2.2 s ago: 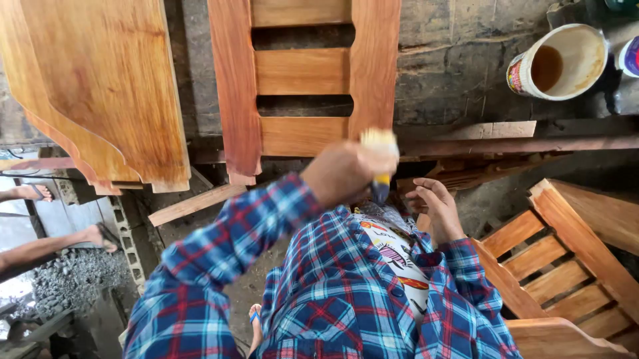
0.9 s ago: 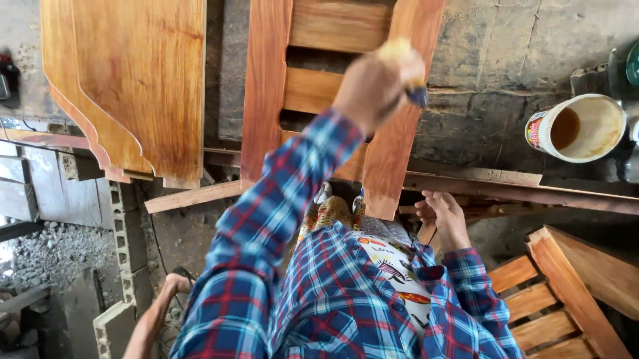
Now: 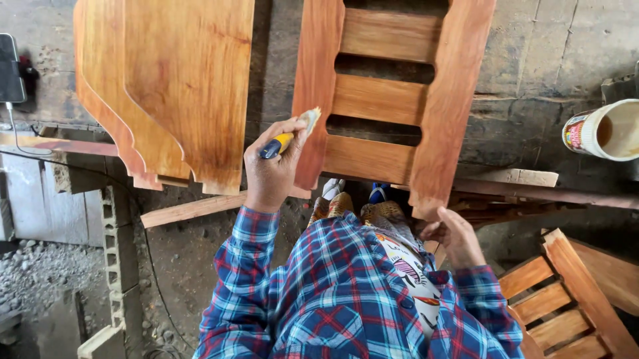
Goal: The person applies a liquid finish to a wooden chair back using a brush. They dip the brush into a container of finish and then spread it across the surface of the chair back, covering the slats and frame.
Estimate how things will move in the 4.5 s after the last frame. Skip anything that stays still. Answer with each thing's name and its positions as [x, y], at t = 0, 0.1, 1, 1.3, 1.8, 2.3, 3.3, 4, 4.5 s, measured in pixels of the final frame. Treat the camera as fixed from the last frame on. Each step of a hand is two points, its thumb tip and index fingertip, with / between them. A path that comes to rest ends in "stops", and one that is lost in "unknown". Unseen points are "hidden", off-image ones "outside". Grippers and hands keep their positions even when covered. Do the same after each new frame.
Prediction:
paintbrush with yellow and black handle: [292, 136] [284, 140] [330, 67] [341, 203] [314, 65] [360, 200] [344, 83] [379, 220] [313, 31]
slatted wooden chair back: [385, 70] [385, 70] [385, 70] [385, 70] [401, 65] [406, 87] [413, 87] [417, 91] [418, 94]
left hand: [305, 129]/[303, 130] [305, 136]/[301, 138] [344, 78]/[350, 63] [343, 217]/[352, 212] [323, 69]/[323, 59] [372, 212]/[375, 205] [358, 90]/[360, 89] [385, 233]/[392, 226] [321, 29]/[321, 30]
right hand: [443, 210]/[435, 214] [460, 206]/[454, 210] [421, 231]/[417, 229] [421, 225]/[418, 220] [340, 203]/[338, 195] [365, 229]/[369, 236] [384, 232]/[385, 227] [387, 236]/[385, 230] [385, 231]/[389, 229]

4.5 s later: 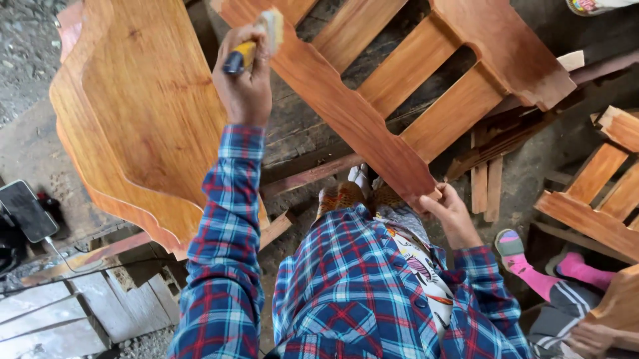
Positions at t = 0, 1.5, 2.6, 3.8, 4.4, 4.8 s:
paintbrush with yellow and black handle: [254, 43] [274, 28] [450, 35] [447, 119] [458, 109] [458, 119]
slatted wooden chair back: [387, 48] [391, 35] [416, 29] [417, 39] [421, 46] [408, 55]
left hand: [260, 37]/[261, 38] [263, 10]/[266, 8] [461, 51]/[457, 60] [453, 128]/[456, 134] [453, 117]/[458, 125] [453, 135]/[462, 143]
right hand: [423, 197]/[426, 193] [414, 188]/[441, 163] [427, 199]/[442, 161] [425, 205]/[440, 160] [430, 199]/[445, 164] [429, 200]/[443, 167]

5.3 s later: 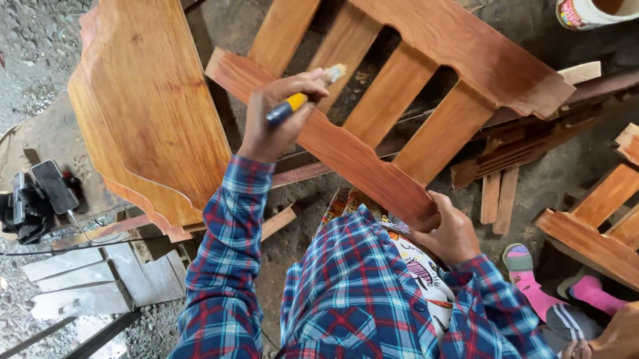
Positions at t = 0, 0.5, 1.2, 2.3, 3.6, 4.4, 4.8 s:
paintbrush with yellow and black handle: [307, 94] [365, 56] [369, 55] [304, 128] [241, 60] [232, 29] [294, 48]
slatted wooden chair back: [367, 80] [378, 89] [381, 89] [380, 88] [378, 88] [378, 87] [382, 84]
left hand: [324, 100]/[329, 95] [354, 67]/[371, 74] [373, 64]/[379, 70] [315, 135]/[318, 137] [266, 66]/[261, 58] [227, 18]/[226, 25] [292, 43]/[289, 46]
right hand: [410, 235]/[428, 196] [426, 234]/[443, 197] [429, 239]/[442, 197] [464, 235]/[473, 189] [469, 230]/[478, 183] [464, 228]/[473, 184] [458, 227]/[472, 184]

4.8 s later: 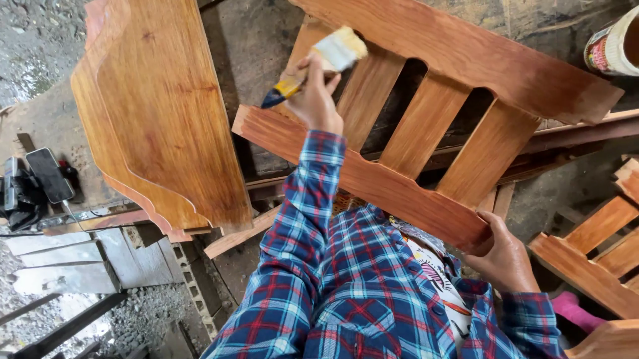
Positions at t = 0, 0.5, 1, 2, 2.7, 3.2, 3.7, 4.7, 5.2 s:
paintbrush with yellow and black handle: [316, 66] [308, 61] [297, 103] [289, 162] [345, 204] [352, 217] [344, 231] [330, 221] [318, 220]
white plastic cup of finish: [615, 46] [615, 46] [615, 46] outside [399, 220] [370, 231] [363, 234] [356, 240] [358, 236]
left hand: [314, 60]/[310, 63] [308, 56]/[299, 66] [290, 99]/[288, 101] [285, 166]/[280, 161] [381, 208]/[371, 201] [368, 219]/[370, 216] [357, 232]/[360, 231] [353, 219]/[353, 210] [345, 218]/[343, 215]
right hand: [461, 255]/[477, 213] [464, 260]/[475, 216] [599, 154]/outside [630, 38]/outside [392, 203]/[431, 177] [370, 215]/[401, 185] [361, 214]/[387, 188] [355, 228]/[390, 196] [361, 222]/[394, 192]

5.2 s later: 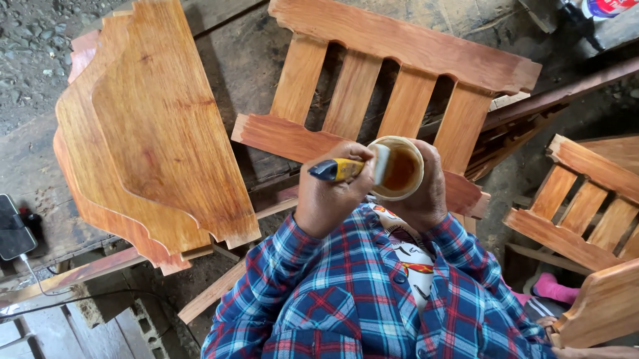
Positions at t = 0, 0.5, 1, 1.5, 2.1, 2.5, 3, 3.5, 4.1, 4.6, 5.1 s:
paintbrush with yellow and black handle: [353, 168] [358, 174] [339, 175] [333, 186] [385, 200] [401, 189] [387, 162] [366, 166] [360, 189] [427, 168] [436, 108]
white plastic cup of finish: [394, 169] [386, 172] [390, 175] [384, 178] [383, 190] [396, 197] [394, 194] [399, 184] [419, 175] [438, 144] [465, 90]
left hand: [377, 160]/[377, 155] [372, 168]/[376, 162] [358, 166]/[360, 161] [356, 193]/[353, 178] [396, 208]/[396, 195] [436, 207]/[415, 193] [420, 163]/[403, 170] [396, 158]/[382, 168] [380, 184]/[374, 168] [440, 177]/[454, 157] [448, 113]/[427, 88]
right hand: [378, 188]/[407, 144] [370, 190]/[399, 149] [375, 196]/[404, 151] [358, 199]/[394, 153] [367, 214]/[391, 160] [376, 209]/[409, 163] [374, 211]/[409, 163] [375, 198]/[418, 158] [396, 191]/[443, 153] [423, 165]/[462, 117] [452, 107]/[493, 57]

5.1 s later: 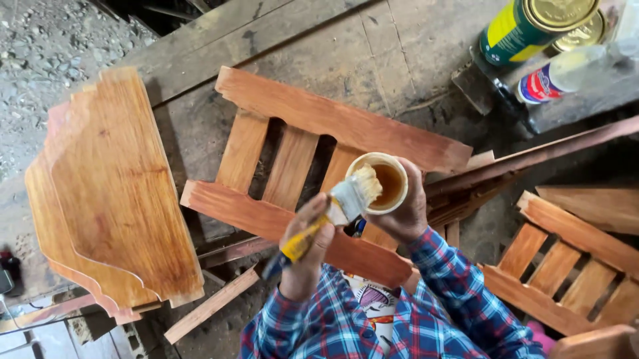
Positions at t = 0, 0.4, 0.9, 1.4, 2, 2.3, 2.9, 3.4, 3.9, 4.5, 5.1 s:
paintbrush with yellow and black handle: [324, 219] [323, 175] [279, 194] [231, 174] [203, 143] [215, 139] [201, 136] [227, 147] [234, 153] [212, 171] [226, 140]
white plastic cup of finish: [377, 183] [398, 135] [435, 65] [445, 57] [435, 62] stops
left hand: [331, 228]/[321, 196] [306, 183]/[322, 175] [266, 204]/[281, 194] [223, 173]/[226, 164] [199, 135]/[204, 133] [212, 133]/[218, 130] [196, 130]/[204, 129] [220, 142]/[228, 139] [231, 146]/[242, 146] [211, 165]/[211, 160] [220, 133]/[227, 131]
right hand: [359, 204]/[394, 162] [379, 158]/[419, 107] [399, 82]/[447, 48] [408, 76]/[452, 45] [438, 156]/[477, 133] [467, 186]/[488, 173] [471, 198]/[488, 184] [445, 196]/[453, 184] [385, 275]/[399, 244] [383, 267]/[398, 238] [398, 247]/[415, 230]

